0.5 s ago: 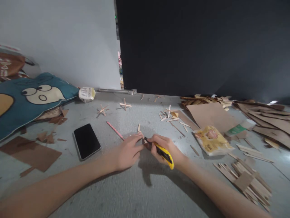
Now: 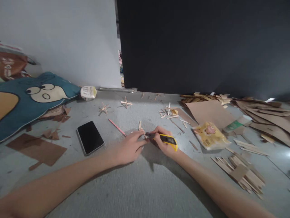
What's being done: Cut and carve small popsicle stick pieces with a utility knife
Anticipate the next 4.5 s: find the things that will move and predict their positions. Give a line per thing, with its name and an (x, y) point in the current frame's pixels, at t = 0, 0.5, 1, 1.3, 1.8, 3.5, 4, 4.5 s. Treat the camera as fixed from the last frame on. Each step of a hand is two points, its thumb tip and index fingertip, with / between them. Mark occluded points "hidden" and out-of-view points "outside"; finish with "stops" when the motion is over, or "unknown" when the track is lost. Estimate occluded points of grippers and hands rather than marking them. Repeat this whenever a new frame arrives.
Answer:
yellow and black utility knife: (164, 139) (165, 136) (166, 135) (167, 134) (168, 134) (156, 147) stops
right hand: (153, 135)/(153, 138) (155, 132)/(153, 136) (157, 131)/(155, 133) (157, 129)/(155, 131) (158, 127)/(156, 131) unknown

